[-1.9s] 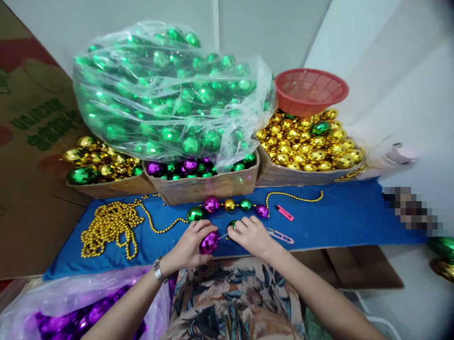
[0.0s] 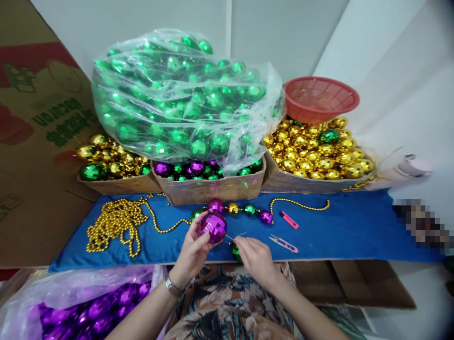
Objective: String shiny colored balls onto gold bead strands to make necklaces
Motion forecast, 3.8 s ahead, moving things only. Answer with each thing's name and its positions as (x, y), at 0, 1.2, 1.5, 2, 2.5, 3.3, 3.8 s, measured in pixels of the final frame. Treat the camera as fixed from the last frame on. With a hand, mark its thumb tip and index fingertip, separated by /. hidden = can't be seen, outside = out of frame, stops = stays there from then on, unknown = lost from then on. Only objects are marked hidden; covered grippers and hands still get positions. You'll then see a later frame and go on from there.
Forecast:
large purple faceted ball: (214, 228) (211, 230) (211, 229) (211, 230) (211, 231) (206, 231) (123, 176)
long threading needle: (230, 238) (229, 240) (229, 240) (229, 240) (229, 240) (225, 240) (221, 230)
left hand: (209, 231)/(205, 213) (209, 231)/(204, 214) (208, 232)/(204, 213) (207, 232)/(205, 213) (210, 235)/(204, 213) (206, 234)/(203, 214) (104, 167)/(116, 168)

